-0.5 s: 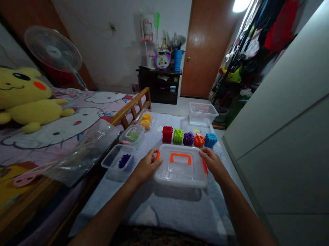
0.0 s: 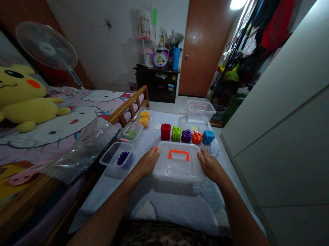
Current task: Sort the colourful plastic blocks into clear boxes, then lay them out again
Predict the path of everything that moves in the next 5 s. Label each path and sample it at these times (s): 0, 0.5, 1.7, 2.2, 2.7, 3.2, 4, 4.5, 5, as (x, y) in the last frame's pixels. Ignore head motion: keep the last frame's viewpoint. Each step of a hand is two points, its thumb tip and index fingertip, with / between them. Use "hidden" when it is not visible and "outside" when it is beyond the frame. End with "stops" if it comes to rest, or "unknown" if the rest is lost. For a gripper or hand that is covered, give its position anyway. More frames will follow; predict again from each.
clear plastic box with orange latches: (179, 169) (179, 169) (173, 170) (174, 171) (174, 165) (170, 169) (172, 165) stops
clear lid with orange handle: (179, 161) (179, 160) (173, 162) (174, 162) (229, 157) (219, 165) (208, 169) stops
left hand: (162, 150)/(163, 152) (154, 152)/(158, 152) (145, 177)/(150, 150) (159, 186)/(146, 149) (150, 173)/(145, 150) (150, 168)/(150, 152) (152, 161)/(151, 149) (165, 133)/(166, 120) (164, 137)/(169, 125)
right hand: (198, 153)/(196, 154) (202, 155)/(195, 155) (176, 162)/(174, 154) (178, 156)/(177, 156) (231, 151)/(231, 151) (224, 160)/(223, 159) (211, 163)/(204, 157) (214, 159)/(213, 156) (217, 159)/(216, 157)

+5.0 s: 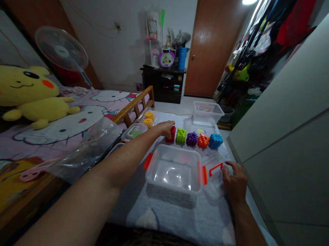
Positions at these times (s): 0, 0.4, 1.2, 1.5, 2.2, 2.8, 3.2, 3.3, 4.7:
stack of red plastic blocks: (172, 131) (172, 130) (172, 130) (172, 130) (172, 130) (172, 130) (179, 145) (182, 156) (189, 175)
left hand: (169, 139)/(174, 127) (168, 139)/(173, 131) (168, 137)/(172, 130) (168, 138)/(172, 132) (168, 138)/(171, 132) (168, 136)/(171, 130) (174, 151)/(181, 144) (176, 161)/(183, 154) (182, 189)/(187, 172)

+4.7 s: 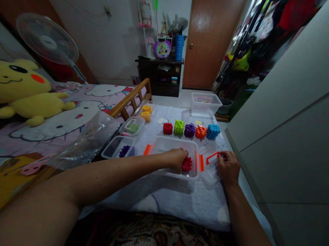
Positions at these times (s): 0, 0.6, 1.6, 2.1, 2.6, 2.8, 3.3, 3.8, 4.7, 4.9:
stack of red plastic blocks: (168, 128) (168, 128) (169, 128) (169, 117) (172, 160) (173, 161) (173, 161) (169, 159) stops
left hand: (180, 176)/(185, 161) (168, 128)/(170, 123) (167, 135)/(170, 130) (165, 127)/(171, 118) (167, 167)/(173, 159) (170, 168)/(174, 159) (170, 170)/(176, 157) (166, 158)/(172, 148) (152, 161)/(152, 151) (154, 163)/(153, 151)
right hand: (221, 156)/(219, 155) (220, 156)/(218, 155) (214, 156)/(211, 153) (213, 157)/(209, 152) (213, 157)/(210, 152) (213, 156)/(209, 151) (214, 157)/(209, 152) (215, 158)/(209, 151) (211, 159)/(204, 156) (211, 159)/(205, 157)

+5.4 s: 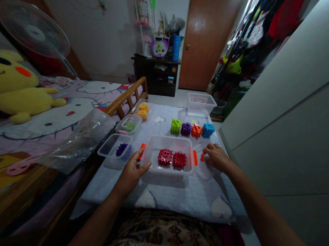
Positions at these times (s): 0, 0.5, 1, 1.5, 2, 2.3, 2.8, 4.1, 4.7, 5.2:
clear lid with orange handle: (207, 161) (214, 154) (188, 149) (168, 153) stops
left hand: (150, 161)/(146, 149) (146, 158)/(145, 149) (137, 152)/(144, 147) (137, 152)/(144, 148) (143, 153)/(142, 146) (144, 154)/(146, 147) (145, 152)/(145, 143) (145, 150)/(145, 142) (152, 146)/(150, 143) (150, 151)/(150, 149)
right hand: (210, 157)/(204, 154) (220, 153)/(219, 154) (192, 149)/(192, 149) (173, 150)/(169, 148) (170, 150)/(167, 147) (200, 144)/(202, 139) (190, 154)/(194, 145) (190, 153)/(195, 138) (179, 150)/(186, 137) (180, 147)/(185, 136)

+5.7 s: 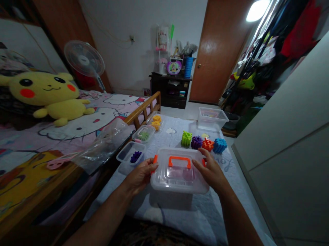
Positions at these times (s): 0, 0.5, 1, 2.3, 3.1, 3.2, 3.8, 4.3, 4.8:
clear plastic box with orange latches: (179, 176) (169, 148) (165, 133) (178, 124) stops
clear lid with orange handle: (179, 168) (169, 139) (164, 125) (177, 117) stops
left hand: (160, 164)/(159, 162) (149, 143)/(148, 141) (151, 131)/(149, 130) (176, 122)/(171, 124) (175, 123)/(172, 124) (174, 123)/(172, 123) (169, 121)/(166, 118) (169, 119)/(169, 115) (180, 124)/(184, 119)
right hand: (194, 159)/(197, 149) (202, 155)/(198, 154) (182, 143)/(181, 140) (190, 115)/(192, 113) (189, 115)/(190, 114) (190, 116)/(191, 115) (191, 121)/(192, 121) (190, 123)/(191, 124) (205, 122)/(205, 122)

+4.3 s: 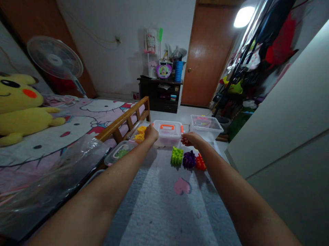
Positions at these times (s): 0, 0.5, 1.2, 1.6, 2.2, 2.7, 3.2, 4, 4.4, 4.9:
clear lidless plastic box: (206, 126) (206, 126) (206, 126) (209, 122) (206, 162) (175, 207) (178, 207) (181, 200) stops
left hand: (156, 132)/(156, 127) (168, 140)/(173, 134) (194, 137)/(201, 129) (197, 133)/(201, 130) (186, 179)/(189, 175) (140, 243)/(147, 239) (144, 240)/(152, 237) outside/(139, 221) (144, 182)/(146, 173) (159, 178)/(162, 177)
right hand: (180, 137)/(182, 137) (197, 134)/(198, 134) (207, 138)/(208, 129) unknown

